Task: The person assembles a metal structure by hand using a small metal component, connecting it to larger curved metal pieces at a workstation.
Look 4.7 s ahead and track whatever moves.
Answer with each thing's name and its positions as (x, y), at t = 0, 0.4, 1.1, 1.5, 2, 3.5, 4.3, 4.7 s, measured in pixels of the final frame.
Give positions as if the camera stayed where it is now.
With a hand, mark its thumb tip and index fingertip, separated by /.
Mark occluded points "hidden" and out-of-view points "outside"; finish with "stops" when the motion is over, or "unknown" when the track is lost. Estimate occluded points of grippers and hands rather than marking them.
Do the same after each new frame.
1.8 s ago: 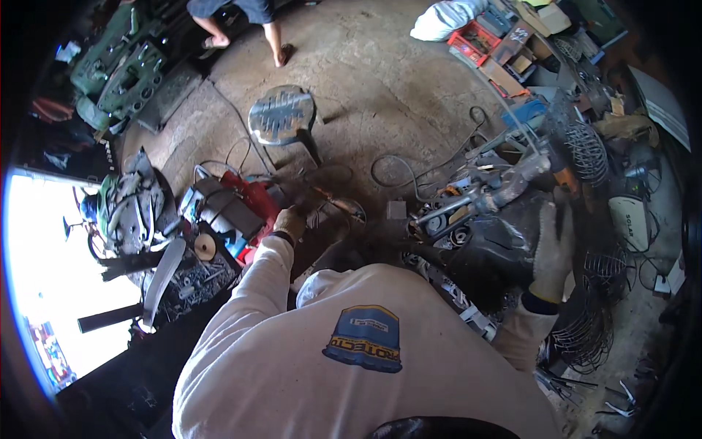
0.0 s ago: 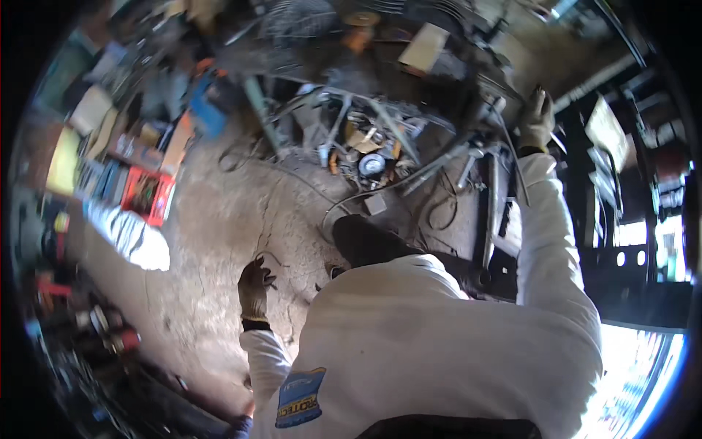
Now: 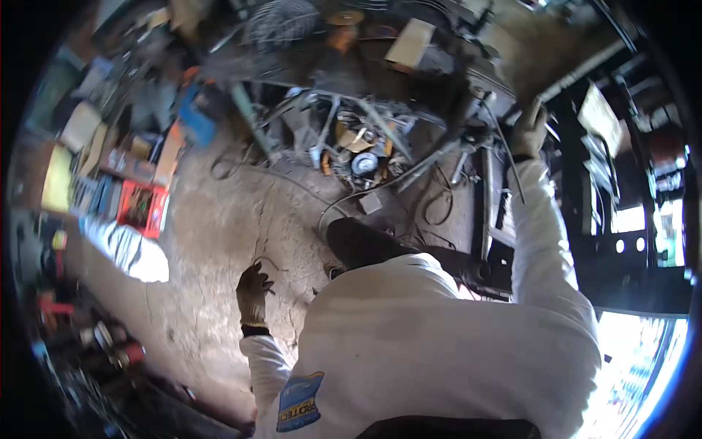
small curved metal rod: (267, 259) (256, 238) (237, 158) (227, 161) hidden (181, 268) (199, 171) (233, 87)
left hand: (255, 270)/(258, 264) (245, 246)/(249, 242) (228, 158)/(232, 160) (220, 161)/(222, 165) (181, 209)/(184, 207) (174, 264)/(173, 260) (174, 179)/(177, 177) (208, 94)/(215, 90)
right hand: (535, 108)/(529, 105) (424, 304)/(426, 312) (320, 324)/(321, 330) (252, 300)/(255, 303) (233, 334)/(241, 338) (313, 293)/(322, 296) (315, 250)/(325, 246) (236, 102)/(241, 101)

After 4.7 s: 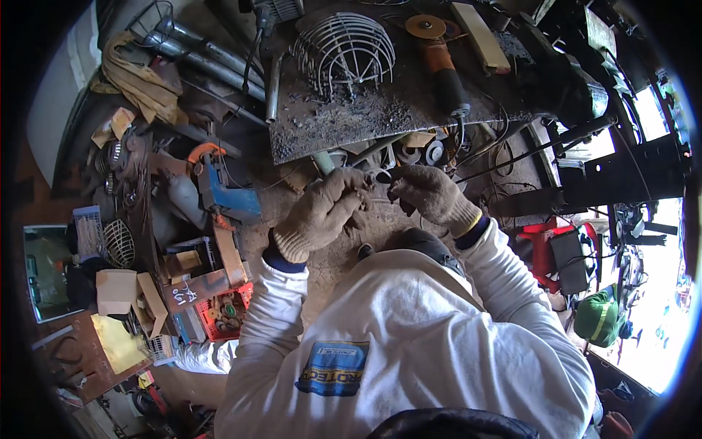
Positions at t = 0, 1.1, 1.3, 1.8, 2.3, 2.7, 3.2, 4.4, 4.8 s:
small curved metal rod: (378, 170) (355, 72) (355, 71) (355, 71) (355, 69) (356, 70) (356, 69) (378, 89) (389, 126)
left hand: (356, 197)/(363, 187) (346, 96)/(346, 100) (342, 88)/(351, 96) (345, 114)/(344, 101) (346, 92)/(347, 97) (349, 91)/(343, 94) (348, 89)/(347, 96) (344, 97)/(362, 110) (361, 125)/(369, 159)
right hand: (396, 187)/(386, 179) (368, 95)/(372, 93) (367, 95)/(374, 94) (377, 99)/(379, 100) (371, 95)/(373, 102) (373, 96)/(375, 101) (373, 96)/(376, 100) (393, 114)/(385, 122) (411, 120)/(398, 152)

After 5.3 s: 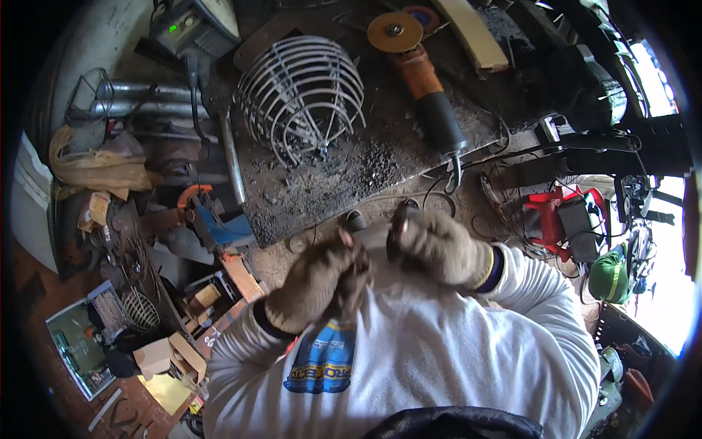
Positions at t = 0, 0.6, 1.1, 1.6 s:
small curved metal rod: (372, 228) (325, 121) (321, 115) (316, 112)
left hand: (340, 236)/(362, 260) (314, 160)/(321, 160) (312, 162)/(309, 156) (309, 159)/(303, 153)
right hand: (400, 225)/(392, 252) (349, 149)/(347, 145) (344, 141)/(347, 142) (343, 139)/(349, 139)

